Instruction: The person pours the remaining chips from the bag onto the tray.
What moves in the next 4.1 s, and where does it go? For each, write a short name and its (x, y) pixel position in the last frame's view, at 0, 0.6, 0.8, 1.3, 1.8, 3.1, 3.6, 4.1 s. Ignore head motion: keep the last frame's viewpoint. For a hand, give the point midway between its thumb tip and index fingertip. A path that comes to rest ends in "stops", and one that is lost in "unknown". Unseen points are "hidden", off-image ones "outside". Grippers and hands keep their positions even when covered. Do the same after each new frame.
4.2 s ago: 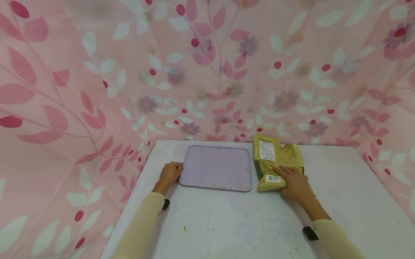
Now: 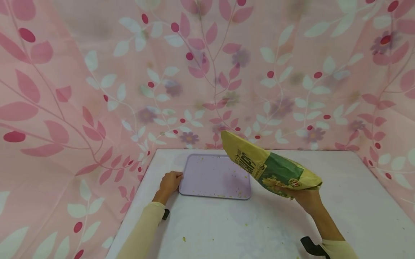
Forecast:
yellow and green chips bag: (269, 168) (256, 170) (252, 173) (252, 167) (248, 168) (247, 169) (246, 168) (249, 166)
right hand: (281, 178) (273, 180) (269, 180) (269, 176) (267, 175) stops

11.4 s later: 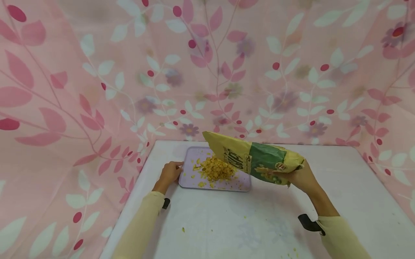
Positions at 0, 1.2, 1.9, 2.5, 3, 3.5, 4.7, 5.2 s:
yellow and green chips bag: (252, 158) (244, 155) (248, 154) (251, 148) (254, 145) (255, 143) (245, 160) (245, 156)
right hand: (273, 165) (268, 161) (271, 161) (274, 157) (275, 155) (273, 157) (270, 165) (270, 163)

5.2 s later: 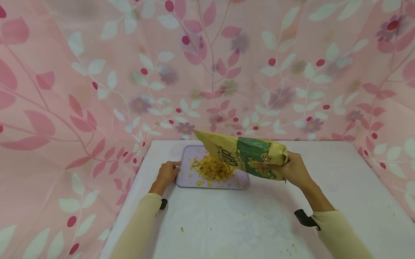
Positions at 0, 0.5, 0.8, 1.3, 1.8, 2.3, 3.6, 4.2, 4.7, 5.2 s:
yellow and green chips bag: (242, 155) (242, 156) (241, 157) (243, 157) (242, 156) (247, 154) (264, 139) (252, 150) stops
right hand: (268, 160) (268, 161) (268, 159) (269, 159) (267, 159) (270, 160) (280, 150) (277, 156) stops

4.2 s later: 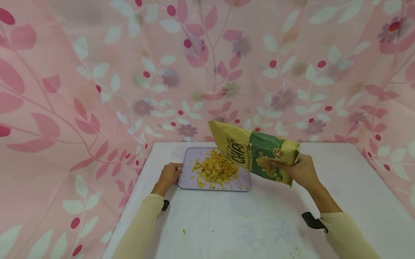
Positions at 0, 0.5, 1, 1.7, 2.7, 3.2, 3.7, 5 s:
yellow and green chips bag: (254, 152) (254, 151) (254, 150) (257, 149) (253, 152) (253, 151) (259, 152) (276, 164)
right hand: (279, 157) (279, 158) (278, 157) (278, 158) (275, 160) (276, 160) (279, 160) (280, 173)

